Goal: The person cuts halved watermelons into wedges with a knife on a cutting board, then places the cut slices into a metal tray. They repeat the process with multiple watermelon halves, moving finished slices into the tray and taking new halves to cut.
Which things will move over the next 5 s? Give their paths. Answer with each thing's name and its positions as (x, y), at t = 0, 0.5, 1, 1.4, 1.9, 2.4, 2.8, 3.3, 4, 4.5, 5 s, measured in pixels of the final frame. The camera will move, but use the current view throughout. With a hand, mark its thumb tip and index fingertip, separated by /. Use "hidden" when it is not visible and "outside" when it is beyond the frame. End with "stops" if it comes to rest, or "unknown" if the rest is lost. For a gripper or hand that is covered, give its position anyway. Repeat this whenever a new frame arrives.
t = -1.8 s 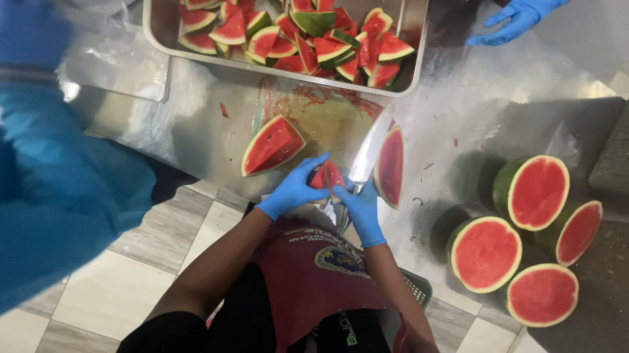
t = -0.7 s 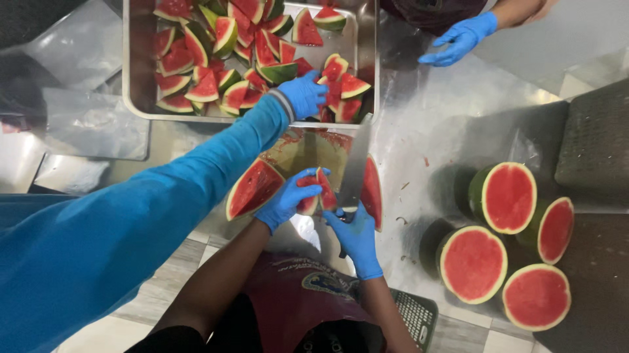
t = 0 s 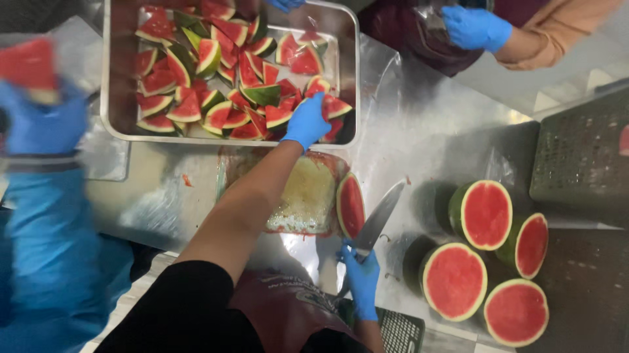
kitchen knife: (374, 226) (356, 228) (322, 231) (293, 238) (280, 227) (257, 207) (308, 228) (302, 208) (316, 213) (337, 216) (321, 227)
broad watermelon wedge: (241, 203) (244, 199) (250, 213) (252, 211) (258, 212) (254, 219) (249, 203) (228, 206) (228, 206) (228, 206) (235, 203)
pointed watermelon end piece: hidden hidden hidden hidden hidden (269, 187) (269, 187) (287, 200) (294, 202) (261, 148) (216, 116)
left hand: (329, 123)/(322, 91) (248, 220)/(234, 180) (247, 235)/(227, 187) (252, 231)/(237, 201) (255, 233)/(242, 206) (257, 235)/(242, 203) (259, 210)/(245, 173) (284, 213)/(280, 190) (288, 211)/(299, 188) (270, 153)/(250, 139) (237, 201)/(210, 172)
right hand: (346, 246)/(350, 242) (338, 259)/(343, 263) (322, 266)/(329, 263) (308, 269)/(313, 261) (302, 258)/(307, 249) (274, 226)/(280, 220) (318, 261)/(322, 249) (310, 241)/(316, 231) (321, 246)/(327, 234) (336, 249)/(339, 244) (327, 255)/(329, 248)

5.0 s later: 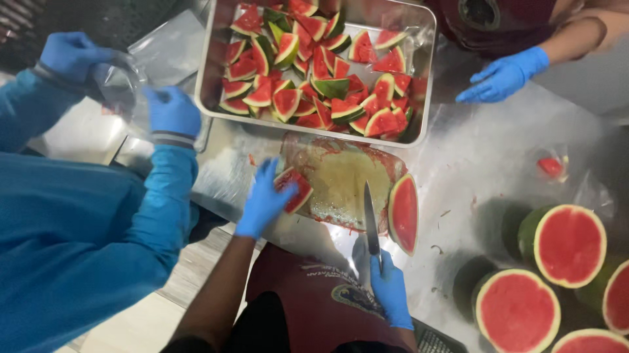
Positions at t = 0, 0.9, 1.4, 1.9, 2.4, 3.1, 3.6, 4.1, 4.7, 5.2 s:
kitchen knife: (371, 227) (341, 215) (335, 214) (328, 192) (330, 202) (327, 204) (329, 199) (323, 204) (318, 208) (322, 203)
broad watermelon wedge: (293, 189) (316, 197) (318, 202) (317, 203) (319, 204) (323, 206) (314, 203) (313, 203) (310, 208) (312, 203)
left hand: (295, 187)/(275, 156) (311, 213)/(309, 178) (312, 217)/(309, 183) (312, 219)/(308, 184) (313, 220)/(309, 184) (317, 224)/(311, 189) (314, 226)/(301, 189) (315, 221)/(301, 188) (313, 222)/(300, 191) (306, 217)/(300, 195)
right hand: (374, 257)/(377, 250) (353, 256)/(358, 249) (347, 254)/(354, 247) (334, 221)/(342, 220) (341, 240)/(350, 237) (336, 232)/(340, 229) (340, 237)/(348, 234) (334, 240)/(343, 240) (327, 235)/(328, 233) (332, 239)/(341, 239)

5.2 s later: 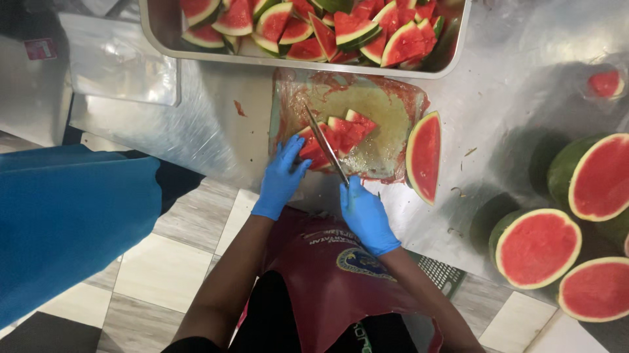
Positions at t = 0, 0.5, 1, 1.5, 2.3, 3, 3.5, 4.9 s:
kitchen knife: (327, 147) (317, 146) (312, 146) (315, 143) (307, 149) (306, 142) (306, 140) (384, 110)
left hand: (309, 163)/(301, 140) (312, 161)/(304, 140) (312, 163)/(303, 142) (308, 164)/(297, 143) (312, 160)/(302, 144) (314, 161)/(297, 135) (316, 168)/(298, 135) (308, 163)/(325, 131)
right hand: (342, 188)/(352, 185) (337, 188)/(346, 188) (336, 186)/(336, 178) (333, 187)/(343, 185) (330, 189)/(338, 188) (330, 179)/(333, 173) (323, 171)/(329, 169) (343, 136)/(350, 119)

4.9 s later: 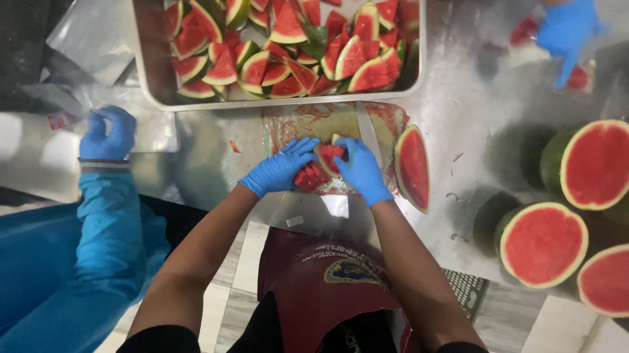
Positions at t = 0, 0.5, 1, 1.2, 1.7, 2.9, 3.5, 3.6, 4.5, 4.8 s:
broad watermelon wedge: (313, 173) (316, 177) (314, 171) (313, 170) (321, 166) (367, 131) (407, 80) (409, 69) outside outside
left hand: (305, 189)/(317, 157) (310, 190)/(325, 158) (301, 178)/(301, 138) (297, 186)/(282, 158) (304, 184)/(300, 166) (360, 153)/(353, 132) (384, 83)/(373, 65) (388, 75)/(374, 57) outside outside
right hand: (334, 159)/(338, 143) (345, 163)/(351, 132) (339, 169)/(351, 143) (336, 165)/(350, 150) (321, 180)/(337, 147) (369, 141)/(369, 123) (404, 89)/(410, 68) (405, 78)/(412, 57) outside outside

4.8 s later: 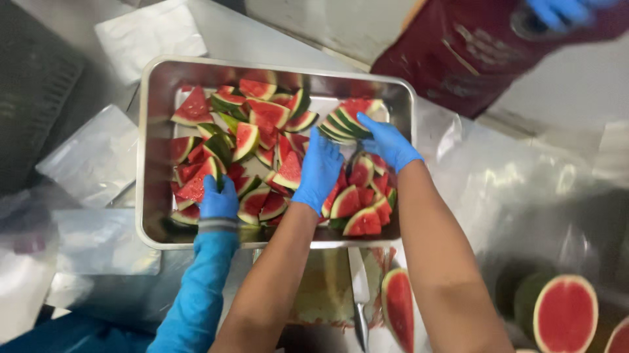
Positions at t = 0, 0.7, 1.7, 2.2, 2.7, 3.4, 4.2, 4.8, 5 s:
kitchen knife: (360, 289) (360, 289) outside (365, 334) (333, 280) (381, 348) (326, 306) (395, 332) (399, 328)
long watermelon wedge: (398, 309) (398, 309) (345, 289) (333, 282) (326, 290) (321, 307) (321, 298) (289, 307) (289, 307)
thick watermelon slice: hidden hidden hidden hidden hidden hidden hidden (335, 282) (332, 267)
left hand: (313, 129)/(331, 127) (349, 296)/(351, 289) (324, 301)/(332, 263) (314, 296)/(313, 259) (313, 298)/(314, 264) (301, 313)/(304, 278) (309, 312)/(299, 286) (330, 301)/(332, 261) (333, 287)/(331, 253)
right hand: (357, 113)/(354, 120) outside/(369, 339) outside outside/(380, 349) (339, 316)/(344, 308) outside (336, 334)/(341, 325) outside/(387, 350) outside/(387, 352)

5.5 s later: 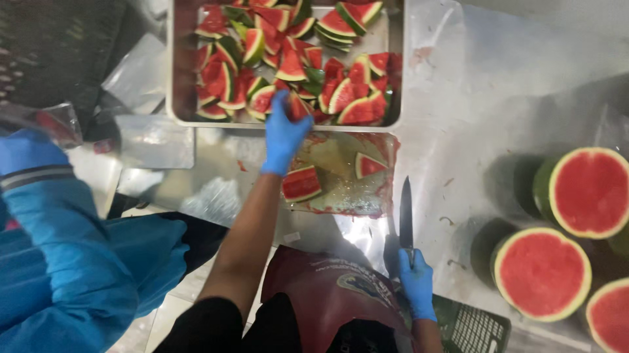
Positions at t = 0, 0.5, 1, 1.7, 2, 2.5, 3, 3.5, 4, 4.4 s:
kitchen knife: (406, 223) (401, 221) (406, 226) (416, 239) (414, 230) (419, 232) (365, 209) (344, 211) (328, 190) (330, 187)
long watermelon wedge: (301, 183) (301, 183) (301, 183) (301, 183) (301, 183) (301, 183) (317, 193) (323, 195) (325, 193) (320, 196)
pointed watermelon end piece: (369, 165) (369, 165) (369, 165) (367, 171) (322, 127) (269, 101) hidden hidden hidden hidden
thick watermelon slice: (297, 107) (259, 102) (266, 100) (266, 100) (266, 100) hidden hidden hidden hidden hidden
left hand: (309, 118)/(286, 94) (255, 96)/(259, 89) (301, 130)/(299, 116) (371, 179)/(366, 157) (316, 130)/(313, 117) (270, 116)/(249, 98) (312, 204)/(305, 181) (318, 205)/(309, 183) (320, 211)/(311, 190) (317, 208)/(307, 185)
right hand: (402, 251)/(404, 253) (398, 253)/(397, 256) (400, 257)/(397, 261) (409, 267)/(406, 267) (408, 260)/(407, 260) (413, 262)/(413, 264) (377, 250)/(382, 236) (363, 245)/(372, 243) (346, 224)/(350, 220) (348, 221)/(357, 216)

